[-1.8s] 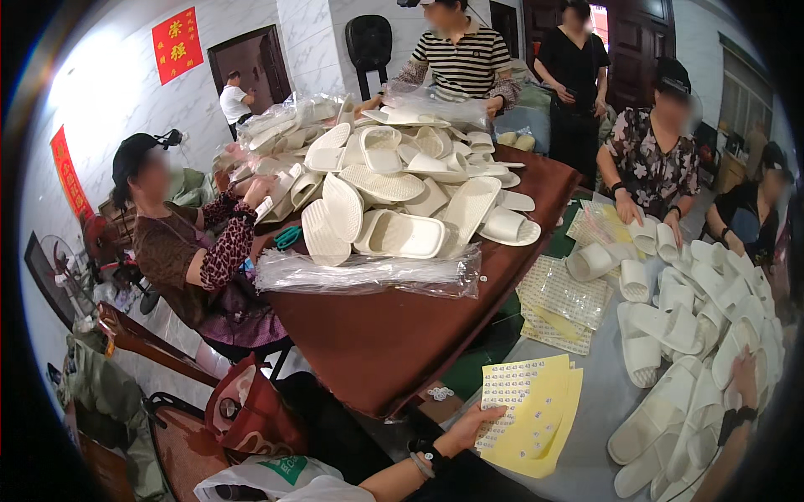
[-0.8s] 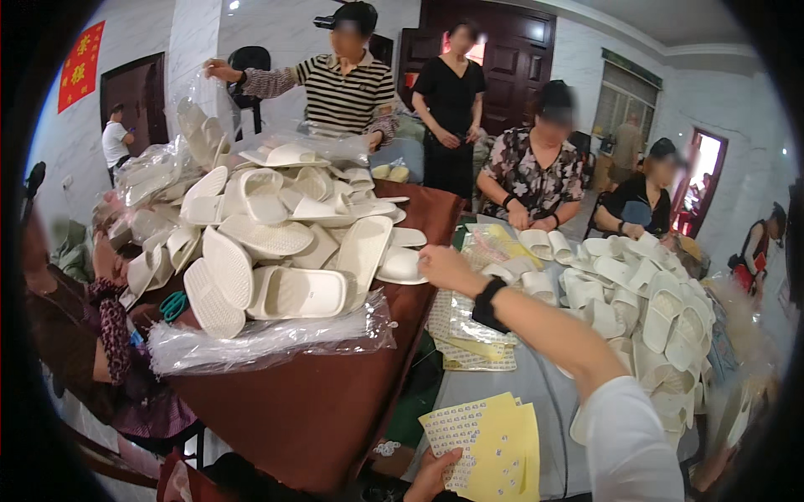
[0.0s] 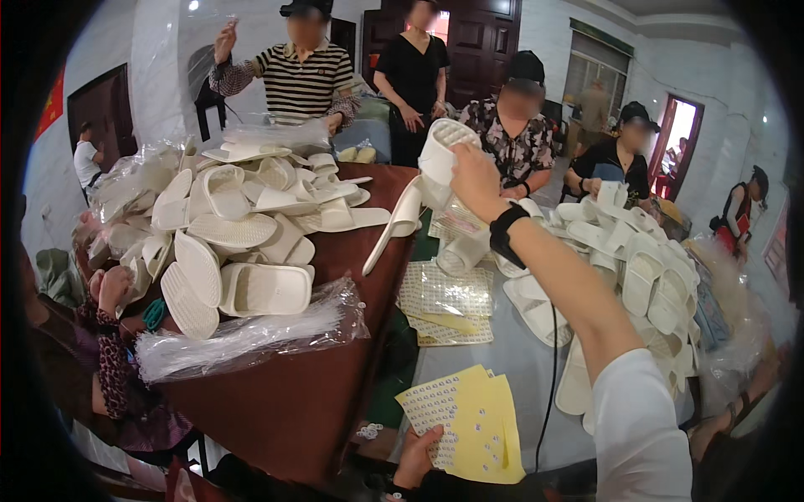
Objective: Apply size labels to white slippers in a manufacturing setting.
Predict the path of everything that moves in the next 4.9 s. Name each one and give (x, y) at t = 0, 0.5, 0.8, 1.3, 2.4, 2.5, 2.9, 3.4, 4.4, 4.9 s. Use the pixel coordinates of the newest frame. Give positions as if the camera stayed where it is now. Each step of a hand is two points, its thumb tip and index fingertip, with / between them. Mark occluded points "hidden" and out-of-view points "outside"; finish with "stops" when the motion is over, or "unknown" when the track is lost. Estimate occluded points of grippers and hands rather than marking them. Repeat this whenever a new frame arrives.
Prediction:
yellow size sticker sheets: (465, 422) (450, 422) (444, 424) (440, 424) (424, 432) (421, 434) (410, 437) (407, 435) (417, 427) (436, 425)
white slipper: (442, 163) (538, 223) (583, 269) (560, 340) (571, 364) stops
white slipper: (394, 223) (551, 322) (568, 350) (576, 382) (490, 385) (490, 385) (475, 387) (475, 376) (464, 385) (481, 382)
left hand: (439, 427)/(440, 415) (430, 430)/(429, 415) (426, 428)/(422, 411) (421, 429)/(419, 413) (413, 432)/(410, 415) (409, 434)/(407, 418) (405, 437)/(405, 425) (394, 428)/(400, 419) (405, 424)/(409, 426) (423, 429)/(422, 412)
right hand: (459, 172)/(455, 157) (547, 229)/(537, 214) (580, 295)/(577, 288) (554, 333)/(535, 317) (455, 315)/(460, 314) (474, 307)/(484, 310) (473, 419)/(470, 413) (456, 428)/(447, 424) (469, 372)/(437, 332) (498, 369)/(498, 340)

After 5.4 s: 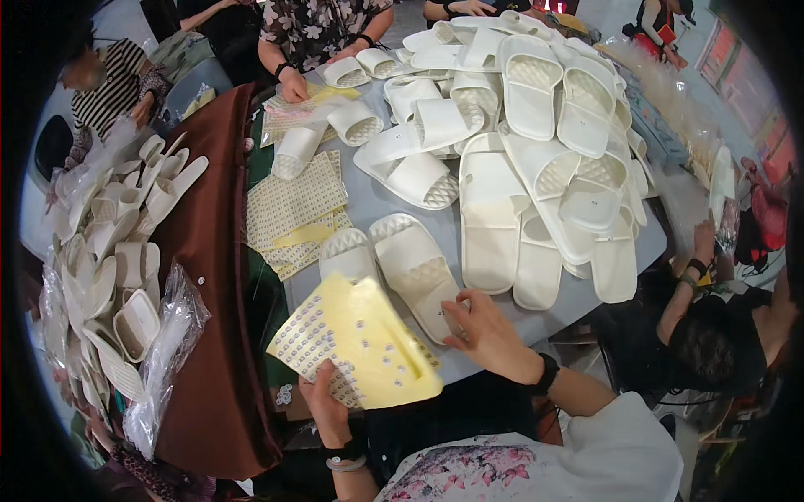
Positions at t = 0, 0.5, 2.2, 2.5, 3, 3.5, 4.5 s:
yellow size sticker sheets: (356, 344) (383, 355) (382, 353) (380, 353) (380, 352) (385, 354) (390, 359)
left hand: (328, 364)/(321, 349) (352, 370)/(345, 360) (353, 369)/(350, 363) (352, 369)/(349, 363) (352, 368)/(349, 362) (357, 371)/(353, 365) (362, 373)/(360, 368)
right hand: (453, 338)/(449, 306) (445, 319)/(446, 314) (445, 312)/(450, 308) (444, 313)/(449, 309) (452, 317)/(455, 312) (428, 337)/(429, 332) (431, 339)/(431, 333)

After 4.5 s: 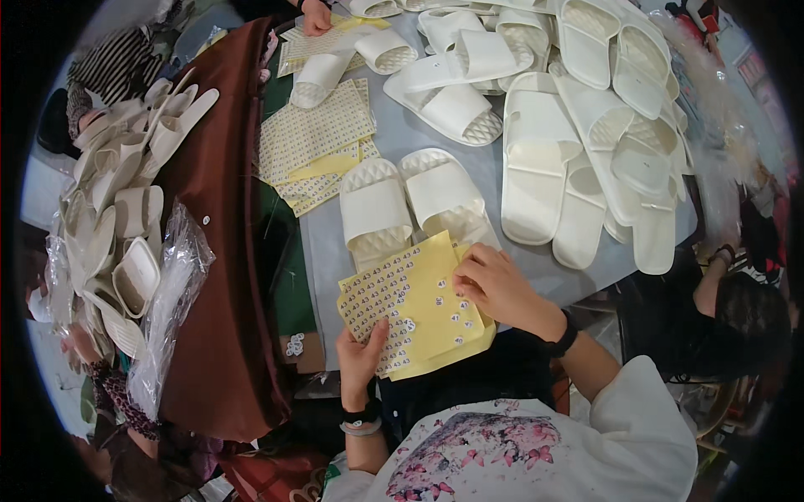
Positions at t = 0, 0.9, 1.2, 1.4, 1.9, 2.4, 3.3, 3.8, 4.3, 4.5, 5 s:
yellow size sticker sheets: (413, 307) (415, 304) (416, 306) (412, 306) (415, 308) (417, 317) (422, 354) stops
left hand: (382, 323)/(380, 316) (386, 322)/(385, 316) (387, 323)/(384, 316) (387, 324)/(384, 317) (388, 325)/(386, 319) (388, 328)/(386, 320) (391, 365)/(389, 357) (391, 361)/(390, 355) (391, 362)/(389, 353) (395, 360)/(391, 351) (396, 356)/(394, 350)
right hand: (462, 289)/(462, 283) (463, 298)/(458, 289) (473, 286)/(469, 281) (463, 312)/(462, 304) (469, 303)/(473, 297) (475, 297)/(483, 292) (468, 331)/(476, 321) (477, 333)/(471, 322) (483, 343)/(469, 328) (454, 339)/(448, 332) (433, 337)/(429, 331)

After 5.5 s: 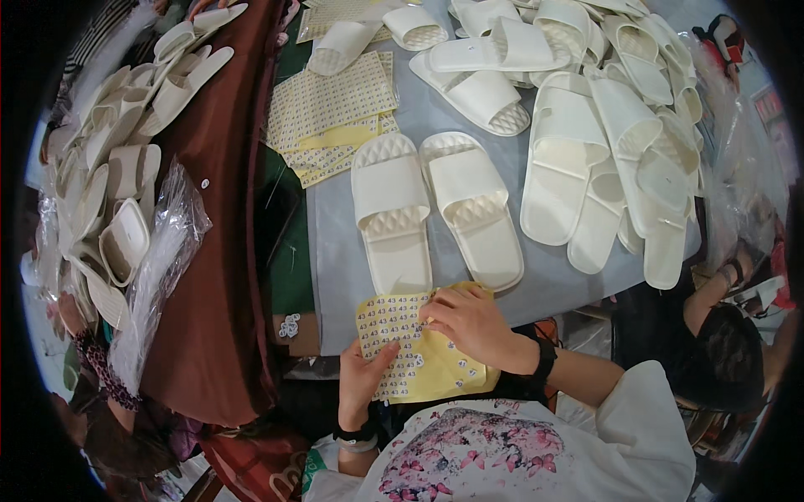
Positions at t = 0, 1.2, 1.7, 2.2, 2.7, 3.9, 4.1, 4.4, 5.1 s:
yellow size sticker sheets: (422, 344) (380, 345) (293, 326) (328, 320) (335, 310) (381, 296) (387, 298) (404, 301) (382, 317)
white slipper: (472, 210) (472, 210) (472, 210) (468, 202) (496, 168) hidden hidden hidden hidden
white slipper: (392, 215) (392, 215) (392, 215) (388, 222) (416, 198) hidden hidden hidden hidden
white slipper: (124, 241) (124, 241) (124, 241) (124, 241) (124, 241) (124, 241) (124, 241) (124, 241) (80, 207)
small round size 40 sticker: hidden hidden hidden hidden hidden hidden hidden (115, 267) (80, 194)
left hand: (395, 345)/(393, 337) (334, 346)/(330, 322) (286, 330)/(294, 289) (315, 313)/(315, 288) (321, 309)/(332, 295) (345, 302)/(345, 277) (349, 304)/(350, 279) (357, 306)/(362, 277) (348, 309)/(349, 283)
right hand: (434, 325)/(431, 319) (516, 250)/(517, 248) (504, 246)/(504, 236) (435, 264)/(421, 228) (424, 239)/(440, 210) (592, 153)/(582, 98) (456, 180)/(415, 102) (165, 218)/(163, 189) (85, 145)/(107, 140)

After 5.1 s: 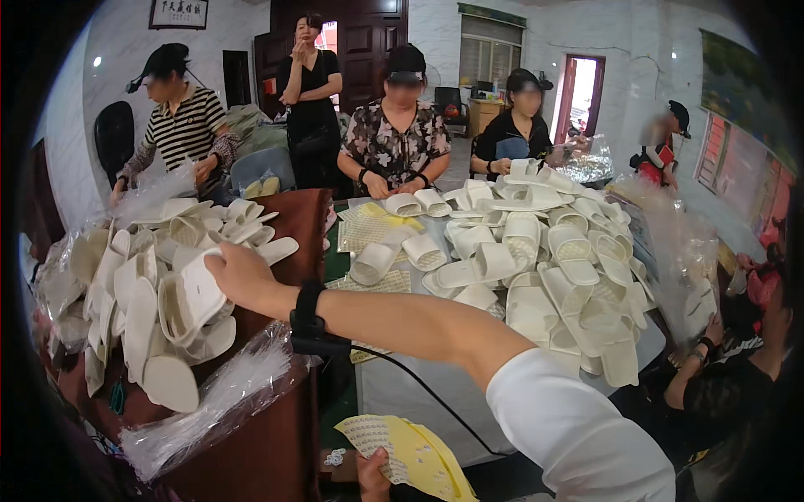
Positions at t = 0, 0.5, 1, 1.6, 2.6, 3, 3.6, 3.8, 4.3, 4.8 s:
yellow size sticker sheets: (408, 458) (385, 455) (388, 461) (377, 469) (401, 456) (435, 444) (457, 440) (455, 439) (452, 440) (457, 434)
white slipper: (195, 299) (352, 135) (491, 305) (502, 349) (477, 363) stops
white slipper: hidden (275, 204) (410, 396) (422, 388) stops
small round size 40 sticker: (197, 290) (373, 140) (532, 317) (523, 371) (492, 400) hidden hidden hidden hidden hidden
left hand: (381, 451)/(380, 434) (364, 449)/(365, 442) (366, 455)/(359, 439) (348, 455)/(352, 452) (377, 451)/(371, 438) (407, 445)/(399, 437) (429, 446)/(425, 443) (425, 445)/(422, 441) (421, 446)/(415, 442) (429, 444)/(426, 441)
right hand: (211, 258)/(223, 268) (409, 139)/(386, 153) (571, 311)/(545, 306) (551, 376)/(536, 372) (506, 403)/(504, 397) (499, 405)/(497, 399) (496, 404)/(494, 394) stops

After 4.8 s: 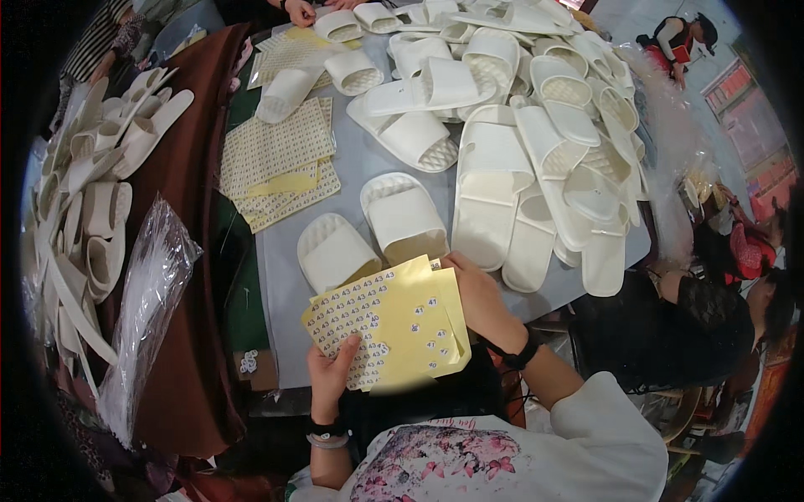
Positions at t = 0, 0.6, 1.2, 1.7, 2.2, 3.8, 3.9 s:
yellow size sticker sheets: (387, 324) (383, 324) (363, 336) (375, 331) (375, 329) (375, 334) (371, 339)
small round size 40 sticker: hidden hidden (441, 281) (423, 298) (421, 295) hidden hidden
left hand: (352, 338)/(350, 332) (351, 338)/(350, 331) (330, 349)/(325, 342) (342, 343)/(340, 339) stops
right hand: (439, 285)/(435, 271) (437, 285)/(439, 272) (449, 282)/(453, 278) (427, 315)/(430, 306) (428, 307)/(427, 297) (433, 313)/(432, 300) (440, 305)/(439, 293)

